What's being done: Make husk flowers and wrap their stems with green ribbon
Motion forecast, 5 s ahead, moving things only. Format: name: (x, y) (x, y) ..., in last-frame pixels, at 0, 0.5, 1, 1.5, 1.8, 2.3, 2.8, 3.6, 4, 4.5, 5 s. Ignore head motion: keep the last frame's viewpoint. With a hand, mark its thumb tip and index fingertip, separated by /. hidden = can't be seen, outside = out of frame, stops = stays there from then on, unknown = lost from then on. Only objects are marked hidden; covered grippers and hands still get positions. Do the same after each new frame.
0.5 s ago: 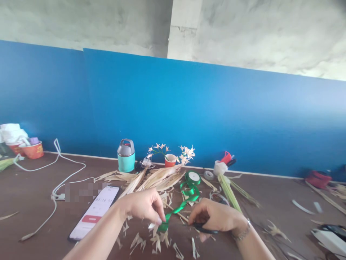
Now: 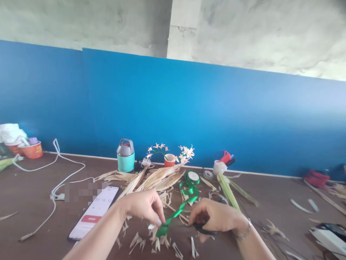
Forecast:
black scissors: (198, 227) (199, 230) (197, 222) (195, 215) (186, 214) (184, 215) (184, 219) (176, 239) (172, 244) (166, 241) (168, 241)
green satin ribbon: (176, 213) (176, 213) (178, 209) (177, 208) (168, 211) (167, 213) (177, 208) (176, 210) (175, 210) stops
left hand: (160, 229)/(166, 226) (159, 229)/(165, 231) (157, 210)/(163, 223) (160, 199)/(162, 208) (160, 202)/(164, 214) (158, 201)/(162, 213) (160, 206)/(164, 217) unknown
right hand: (201, 245)/(190, 229) (203, 237)/(191, 233) (203, 229)/(191, 224) (204, 218)/(189, 212) (192, 219)/(181, 211) (190, 221)/(181, 213) (192, 229)/(181, 219) (173, 241)/(171, 238) (170, 247)/(169, 243) (163, 244)/(165, 241) (160, 249)/(162, 238)

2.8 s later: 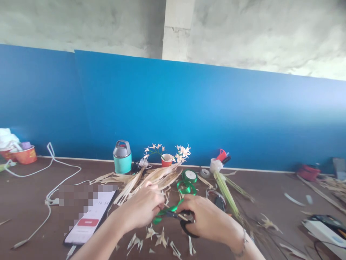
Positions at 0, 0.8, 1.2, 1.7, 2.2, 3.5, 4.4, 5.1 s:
black scissors: (181, 217) (173, 239) (168, 244) (162, 241) (164, 240) (162, 242) stops
right hand: (189, 227)/(178, 218) (170, 240)/(168, 237) (166, 246)/(166, 242) (160, 244)/(162, 241) (157, 248)/(159, 238) (150, 249)/(158, 239) (153, 254)/(152, 234) (156, 252)/(154, 233)

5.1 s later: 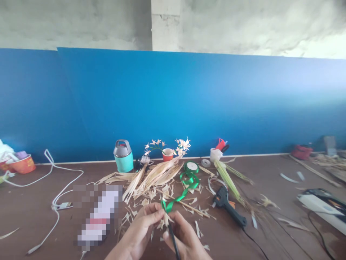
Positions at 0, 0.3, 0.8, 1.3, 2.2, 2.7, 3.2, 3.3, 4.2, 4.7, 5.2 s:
black scissors: (171, 231) (171, 230) (170, 230) (170, 229) (194, 202) (192, 205) (199, 204) stops
left hand: (166, 211)/(162, 214) (166, 211)/(161, 214) (166, 212)/(162, 216) (165, 212)/(162, 215) (164, 208)/(160, 210) (164, 209)/(161, 211) (163, 212)/(162, 216) (162, 211)/(163, 215) (157, 206)/(161, 209) (162, 209)/(167, 211) (161, 200)/(164, 201)
right hand: (166, 240)/(163, 223) (165, 235)/(163, 227) (165, 240)/(164, 228) (167, 238)/(165, 229) (193, 208)/(196, 204) (192, 203)/(189, 199) (167, 210)/(165, 212) (167, 211)/(165, 212) (168, 210)/(167, 199) (167, 206)/(171, 217) (171, 197)/(170, 205)

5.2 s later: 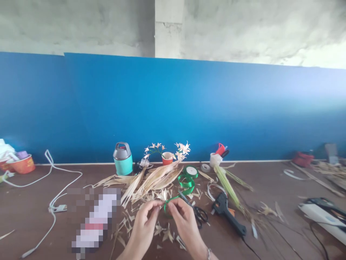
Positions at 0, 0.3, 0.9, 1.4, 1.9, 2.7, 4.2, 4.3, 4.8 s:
green satin ribbon: (172, 200) (176, 198) (181, 208) (175, 207) (175, 207) (176, 208) (179, 210) (182, 208) (176, 204)
small husk flower: (163, 202) (165, 194) (165, 193) (162, 193) (166, 196) (171, 193) (174, 198) (175, 202) (183, 221)
left hand: (159, 206)/(162, 206) (169, 202)/(170, 201) (169, 197)/(170, 199) (168, 196)/(170, 198) (173, 201)/(174, 199) (170, 199)/(171, 197) (173, 201)/(175, 209) (175, 203)/(179, 211) (183, 219)/(185, 230)
right hand: (169, 203)/(168, 211) (170, 200)/(168, 206) (171, 203)/(168, 201) (177, 198)/(172, 200) (170, 205)/(170, 207) (177, 199)/(181, 203) (179, 198)/(179, 203) (184, 192)/(180, 199) (181, 203)/(181, 207)

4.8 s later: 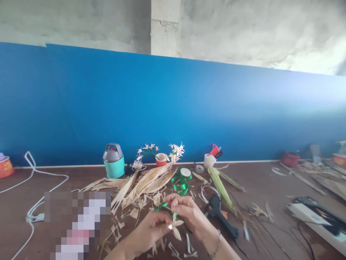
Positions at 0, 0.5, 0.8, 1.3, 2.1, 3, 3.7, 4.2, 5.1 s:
green satin ribbon: (169, 209) (162, 210) (172, 216) (177, 209) (175, 211) (169, 219) (172, 199) stops
small husk flower: (175, 227) (174, 228) (165, 203) (164, 202) (162, 198) (166, 200) (159, 192) stops
black hot glue gun: (220, 214) (220, 214) (220, 214) (220, 214) (216, 210) (175, 201) (176, 221) (173, 216) (173, 216)
left hand: (175, 225)/(177, 236) (176, 227)/(179, 240) (165, 205)/(167, 212) (163, 205)/(164, 210) (162, 203)/(164, 204) (168, 207)/(169, 207) (159, 199)/(160, 202) stops
right hand: (174, 208)/(174, 213) (169, 213)/(170, 216) (176, 203)/(176, 202) (169, 216)/(165, 216) (228, 226)/(224, 213) (172, 205)/(175, 197) (174, 222)/(173, 222) (176, 222)/(173, 219) (177, 221)/(174, 220)

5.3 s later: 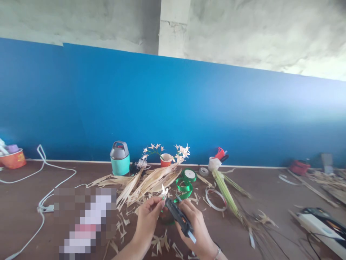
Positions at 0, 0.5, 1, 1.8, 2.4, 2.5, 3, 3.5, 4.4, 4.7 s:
green satin ribbon: (177, 199) (177, 200) (177, 199) (172, 204) (174, 204) (173, 204) (173, 204) (173, 205) (172, 205) (177, 211)
black hot glue gun: (178, 217) (178, 216) (178, 217) (183, 203) (204, 196) (206, 195) (219, 208) stops
left hand: (166, 201)/(166, 204) (165, 200)/(166, 204) (166, 200)/(165, 203) (165, 198)/(166, 202) (161, 195)/(164, 198) (161, 194)/(164, 196) (166, 200)/(167, 203) (167, 199)/(169, 204) (165, 199)/(166, 203) (169, 202)/(167, 205)
right hand: (181, 222)/(179, 222) (182, 224)/(180, 222) (181, 224)/(180, 223) (187, 213)/(185, 202) unknown

